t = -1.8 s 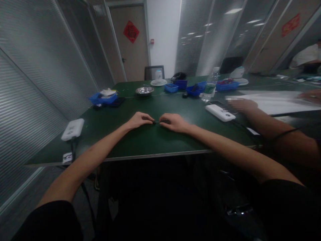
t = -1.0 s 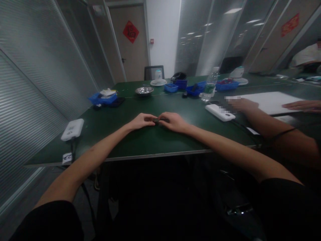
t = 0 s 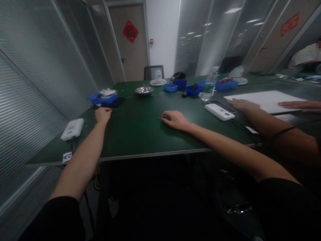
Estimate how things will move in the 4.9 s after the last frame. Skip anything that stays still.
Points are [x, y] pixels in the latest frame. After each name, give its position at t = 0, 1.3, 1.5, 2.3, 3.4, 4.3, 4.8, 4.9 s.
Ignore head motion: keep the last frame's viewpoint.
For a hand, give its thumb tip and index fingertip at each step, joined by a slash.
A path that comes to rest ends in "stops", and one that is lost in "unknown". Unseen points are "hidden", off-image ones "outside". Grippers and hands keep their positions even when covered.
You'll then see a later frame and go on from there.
small black plastic part: hidden [136, 114] [151, 120] [153, 121] stops
left hand: [112, 112]/[110, 110] [135, 115]/[136, 113] [149, 121]/[151, 118] [152, 123]/[154, 120] [153, 124]/[156, 122] [153, 123]/[157, 118] [153, 123]/[156, 121] [153, 124]/[157, 122]
right hand: [163, 120]/[163, 119] [163, 121]/[162, 119] [162, 122]/[160, 120] [162, 124]/[160, 121] [159, 124]/[157, 123] [160, 118]/[160, 120] [160, 120]/[160, 121] [160, 122]/[159, 122]

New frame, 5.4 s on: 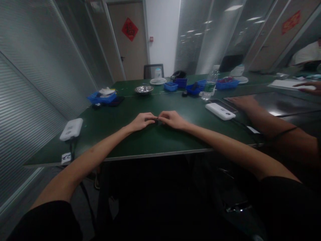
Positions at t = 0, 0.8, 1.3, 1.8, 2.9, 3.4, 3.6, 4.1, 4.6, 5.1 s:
small black plastic part: [156, 121] [154, 121] [155, 121] hidden hidden hidden hidden hidden [124, 111] [152, 120]
small dark screwdriver: [163, 118] [167, 113] [167, 113] [169, 112] [169, 113] [169, 114] [169, 114] [168, 114] [167, 114] [164, 118]
left hand: [155, 122]/[158, 120] [152, 120]/[155, 118] [153, 122]/[161, 117] [141, 116]/[144, 113] [106, 114]/[106, 111] [104, 112]/[103, 110] unknown
right hand: [159, 119]/[159, 120] [164, 114]/[164, 115] [165, 113]/[164, 114] [166, 112]/[166, 113] [166, 113]/[165, 114] [166, 114]/[165, 115] [166, 114]/[165, 115] [165, 114]/[165, 115] [164, 115]/[164, 115] [163, 121]/[161, 119]

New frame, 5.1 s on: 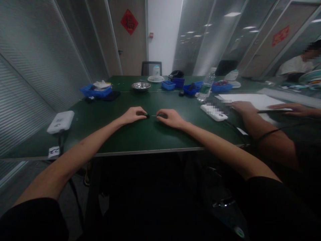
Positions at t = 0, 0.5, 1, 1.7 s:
left hand: [146, 118]/[147, 115] [149, 119]/[150, 118] [150, 121]/[152, 119] [149, 119]/[151, 117]

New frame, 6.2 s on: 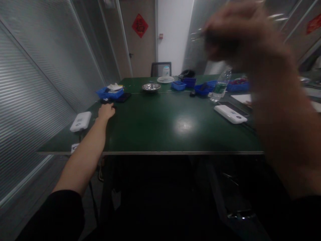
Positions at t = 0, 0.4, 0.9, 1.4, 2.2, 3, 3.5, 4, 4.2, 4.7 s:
small black plastic part: hidden hidden [157, 119] [158, 119] [160, 120] [157, 116] [134, 107] hidden hidden hidden
small dark screwdriver: [208, 34] [173, 116] [169, 118] [169, 119] [169, 115] stops
left hand: [113, 110]/[113, 105] [117, 108]/[116, 106] [155, 120]/[157, 118] [157, 119]/[159, 118] [159, 121]/[162, 116] [156, 116]/[159, 115] [133, 111]/[136, 108] unknown
right hand: [206, 48]/[194, 59] [170, 117]/[169, 117] [167, 121]/[164, 118] [167, 122]/[164, 120] [167, 118]/[166, 116] stops

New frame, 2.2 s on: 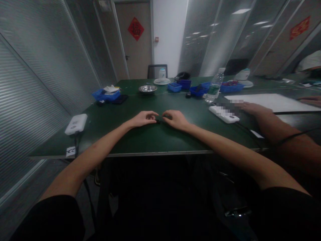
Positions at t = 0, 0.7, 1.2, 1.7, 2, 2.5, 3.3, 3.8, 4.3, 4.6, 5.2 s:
small black plastic part: [157, 121] [154, 117] [131, 108] hidden hidden hidden [153, 120] [154, 120] stops
left hand: [156, 123]/[159, 117] [153, 118]/[156, 116] [131, 112]/[133, 110] unknown

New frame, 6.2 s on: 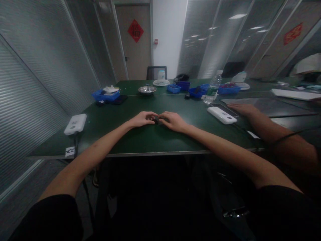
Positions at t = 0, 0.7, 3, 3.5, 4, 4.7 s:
small black plastic part: [156, 122] [107, 110] stops
left hand: [155, 124]/[158, 117] [146, 116]/[155, 112] unknown

